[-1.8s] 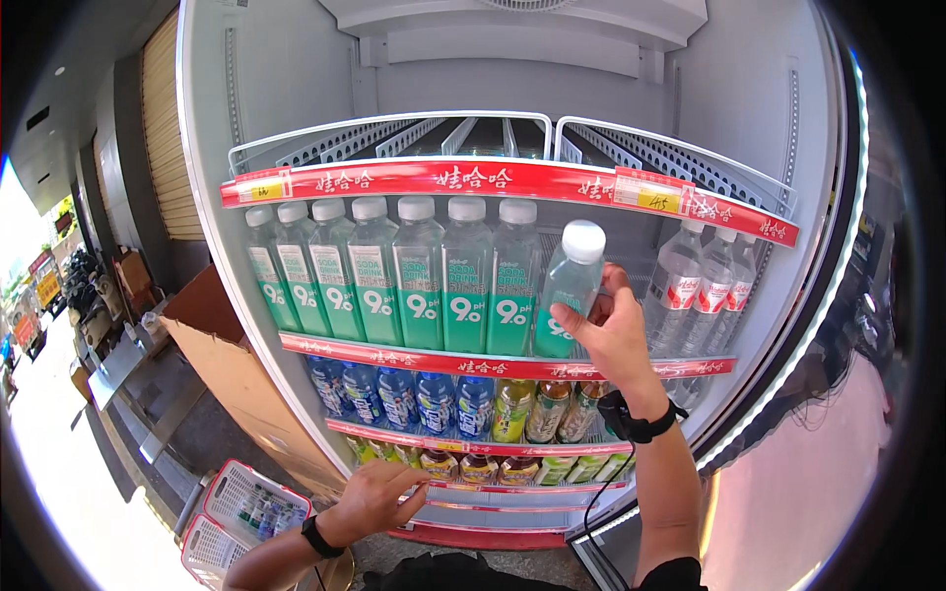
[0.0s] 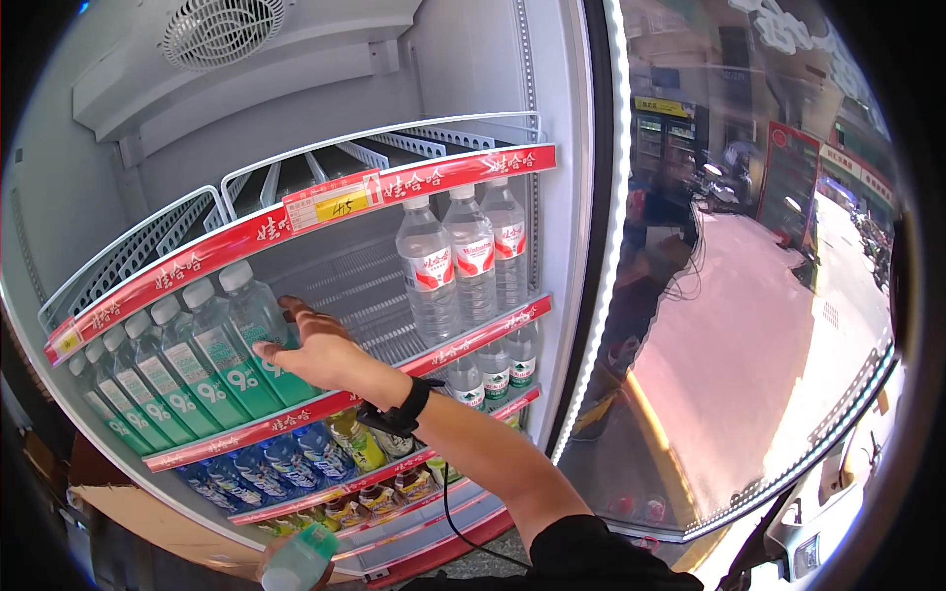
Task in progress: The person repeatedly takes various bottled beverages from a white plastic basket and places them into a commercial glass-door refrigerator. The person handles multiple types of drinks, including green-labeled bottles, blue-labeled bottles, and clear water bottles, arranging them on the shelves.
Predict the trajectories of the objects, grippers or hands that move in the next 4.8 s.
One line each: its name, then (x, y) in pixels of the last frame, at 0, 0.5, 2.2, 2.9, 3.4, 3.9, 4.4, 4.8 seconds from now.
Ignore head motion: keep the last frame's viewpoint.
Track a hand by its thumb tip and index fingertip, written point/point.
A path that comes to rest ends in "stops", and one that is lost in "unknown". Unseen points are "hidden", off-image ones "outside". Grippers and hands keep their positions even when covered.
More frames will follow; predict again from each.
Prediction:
green-labeled soda water bottle: (300, 558) (307, 580) outside outside outside stops
green-labeled soda water bottle: (265, 331) (278, 350) outside outside outside outside outside outside
left hand: (295, 558)/(293, 546) (332, 582)/(294, 554) outside outside outside outside outside outside
right hand: (262, 348)/(292, 302) (278, 383)/(297, 327) outside outside outside outside outside outside

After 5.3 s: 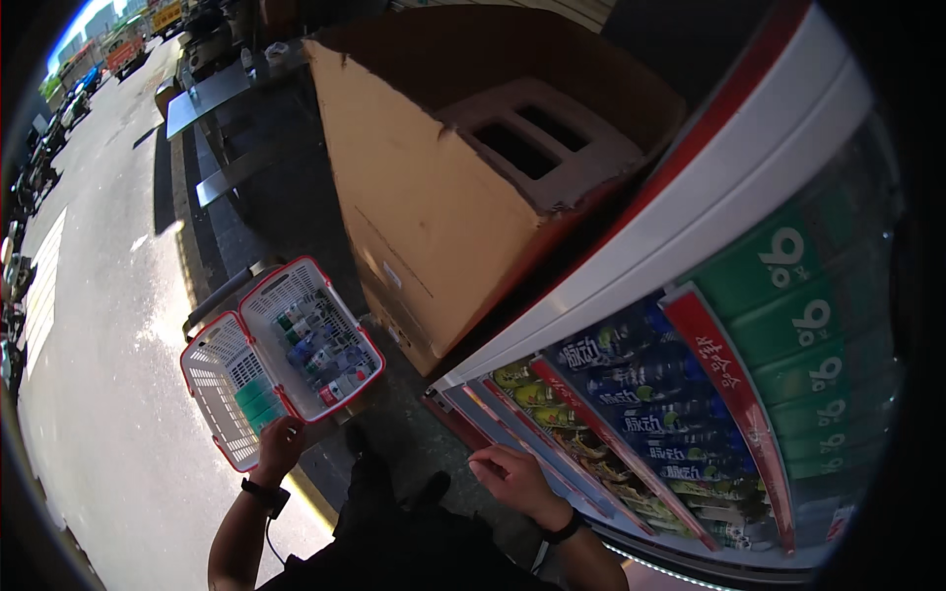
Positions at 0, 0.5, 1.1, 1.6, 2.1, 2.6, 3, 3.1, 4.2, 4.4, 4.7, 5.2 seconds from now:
green-labeled soda water bottle: hidden (839, 409) (839, 406) (784, 531) (611, 552) (549, 534) (540, 533) (535, 528) (424, 479) (389, 442) (299, 417) (242, 391)
green-labeled soda water bottle: (838, 442) (838, 442) (838, 442) (838, 442) (838, 442) (838, 442) (822, 356) (818, 351) (820, 468) (754, 470) (499, 450) (354, 420)
left hand: (302, 430)/(301, 426) (438, 465)/(445, 461) (526, 518)/(542, 514) (543, 535)/(564, 520) (593, 562)/(626, 522) (555, 559)/(575, 531) (549, 559)/(562, 529) (542, 554)/(556, 523) (429, 515)/(416, 462) (388, 481)/(366, 434) (305, 449)/(285, 429) (238, 410)/(228, 403)
right hand: (472, 469)/(473, 461) (733, 512)/(752, 512) (835, 424)/(849, 393) (756, 539)/(807, 530) outside/(658, 553) (760, 523)/(819, 462) (817, 400)/(830, 354) (814, 391)/(827, 348) (805, 494)/(835, 469) (738, 489)/(775, 444) (495, 481)/(534, 428) (369, 453)/(373, 410)

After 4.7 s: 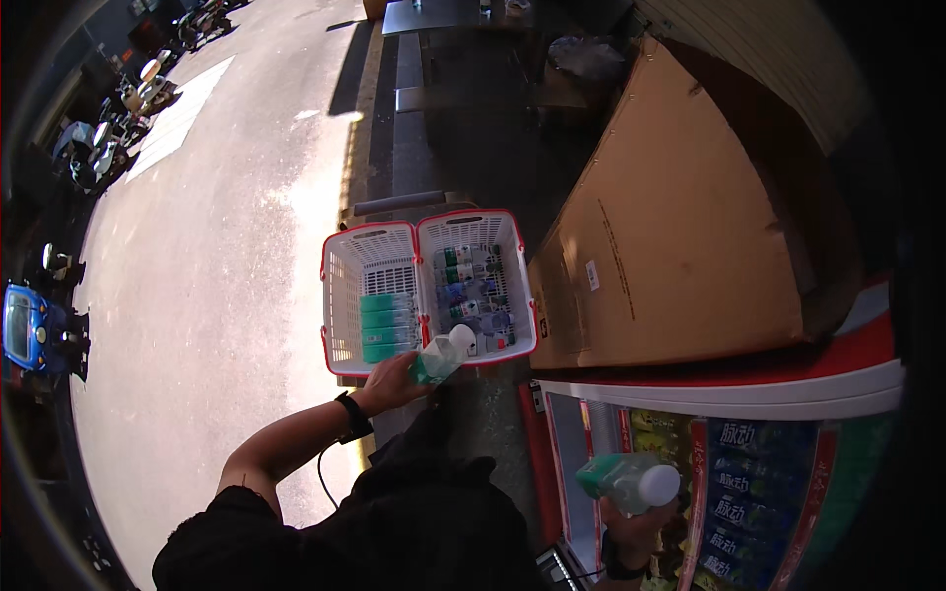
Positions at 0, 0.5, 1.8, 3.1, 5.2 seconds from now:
green-labeled soda water bottle: (440, 356) (375, 288) (391, 277) stops
green-labeled soda water bottle: (627, 482) (520, 391) (392, 309) (388, 270) (388, 270)
left hand: (432, 388)/(420, 360) (359, 309)/(352, 299) (394, 337)/(394, 304) (389, 335)/(388, 331) (639, 555)/(669, 537)
right hand: (602, 506)/(659, 478) (512, 429)/(536, 392) (453, 356)/(456, 338) (515, 422)/(515, 421) unknown

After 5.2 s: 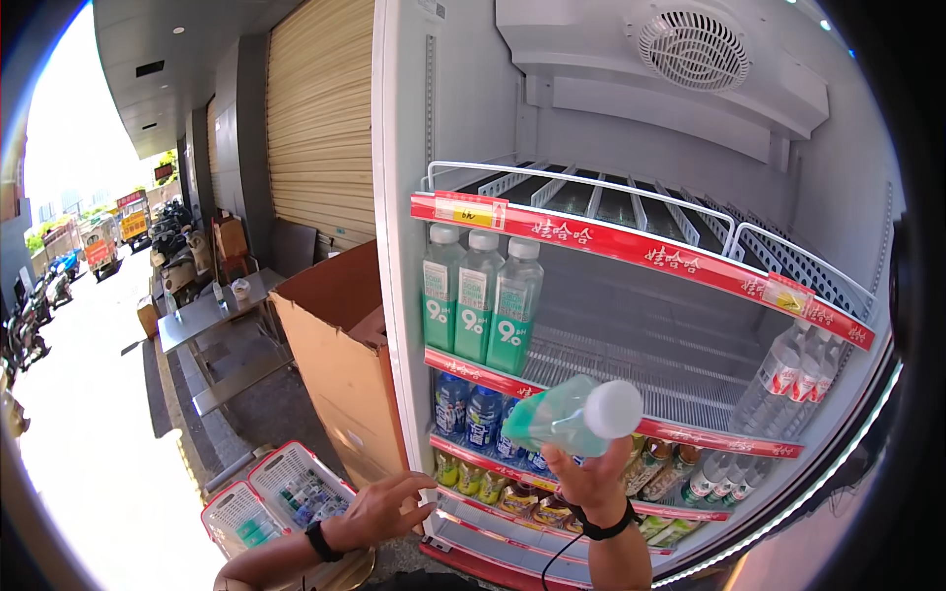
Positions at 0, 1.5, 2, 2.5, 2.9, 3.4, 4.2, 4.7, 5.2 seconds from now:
green-labeled soda water bottle: (569, 417) (356, 500) (305, 506) (279, 568) (305, 589) (296, 579) stops
green-labeled soda water bottle: (514, 307) (546, 310) (582, 379) (377, 504) (361, 511) (307, 527) (292, 572) stops
left hand: (433, 510)/(435, 486) (375, 522)/(362, 495) (312, 524)/(291, 499) (279, 586)/(266, 579) outside (322, 562)/(316, 544) (287, 587)/(280, 577) (296, 582)/(289, 576) (297, 531)/(297, 527)
right hand: (537, 448)/(581, 398) (523, 327)/(563, 318) (568, 406)/(585, 384) (383, 529)/(392, 502) (371, 531)/(370, 503) (327, 543)/(311, 522) (363, 537)/(364, 537) (370, 537)/(371, 536) (412, 464)/(413, 451)

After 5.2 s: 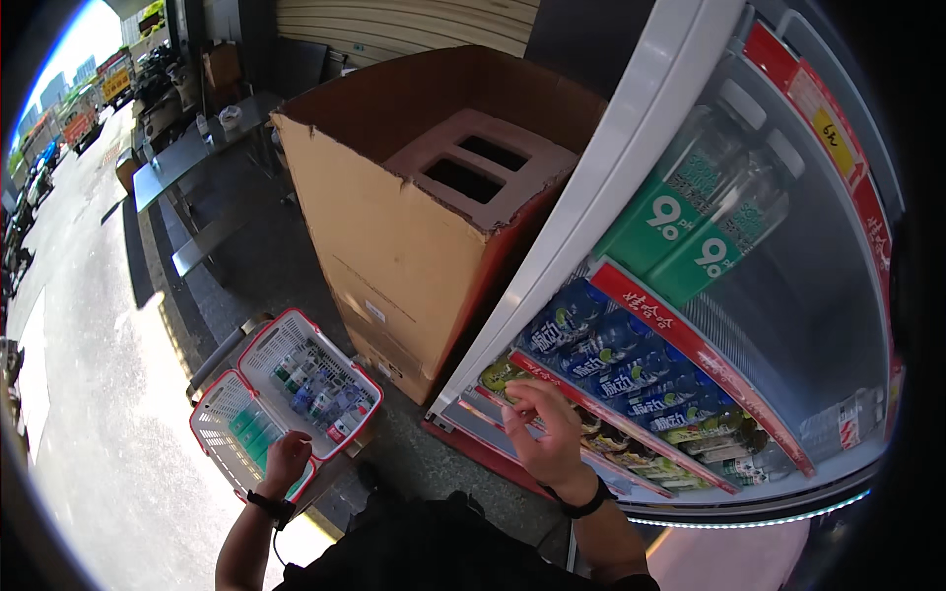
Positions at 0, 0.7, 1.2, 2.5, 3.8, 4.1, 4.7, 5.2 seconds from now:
green-labeled soda water bottle: (724, 225) (716, 217) (756, 392) (388, 458) (261, 460) (281, 456) stops
green-labeled soda water bottle: (680, 185) (680, 185) (680, 185) (647, 166) (384, 420) (377, 420) (311, 432) (270, 459)
left hand: (308, 447)/(307, 440) (476, 448)/(482, 431) (527, 456)/(538, 421) (415, 484)/(393, 442) (261, 482)/(248, 472) (277, 470)/(271, 459) (320, 472)/(313, 446) (277, 474)/(264, 452)
right hand: (509, 412)/(513, 392) (697, 226)/(723, 216) (694, 419)/(755, 360) (638, 180)/(674, 171) (390, 447)/(406, 413) (384, 447)/(399, 411) (329, 454)/(320, 424) (329, 444)/(327, 435)

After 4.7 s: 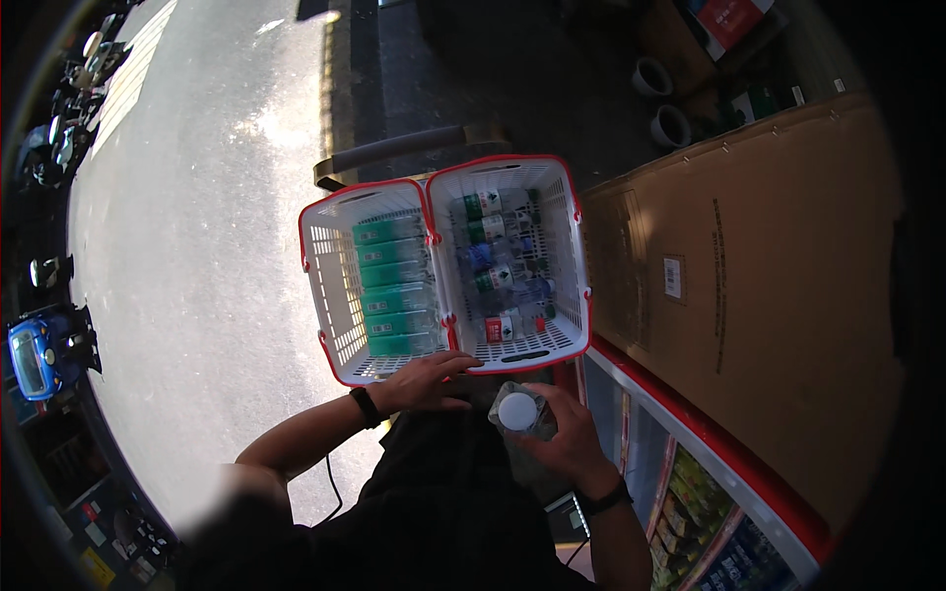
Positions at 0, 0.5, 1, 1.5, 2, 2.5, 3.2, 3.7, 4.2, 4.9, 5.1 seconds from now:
green-labeled soda water bottle: (520, 411) (398, 328) (397, 276) (389, 275) hidden hidden hidden hidden hidden hidden hidden
left hand: (461, 398)/(475, 360) (392, 342)/(392, 307) (384, 287)/(383, 272) (393, 313)/(393, 297) (460, 394)/(462, 389) (566, 488)/(570, 487) (597, 519)/(602, 517) (599, 518)/(605, 516) (598, 521)/(604, 518) (597, 532)/(602, 530) (595, 535)/(599, 534)
right hand: (515, 436)/(530, 389) (521, 418)/(523, 400) (547, 440)/(545, 435) (558, 464)/(558, 457) (609, 530)/(609, 520) (628, 565)/(630, 558) (632, 579)/(632, 575) (644, 584)/(646, 580) outside outside outside

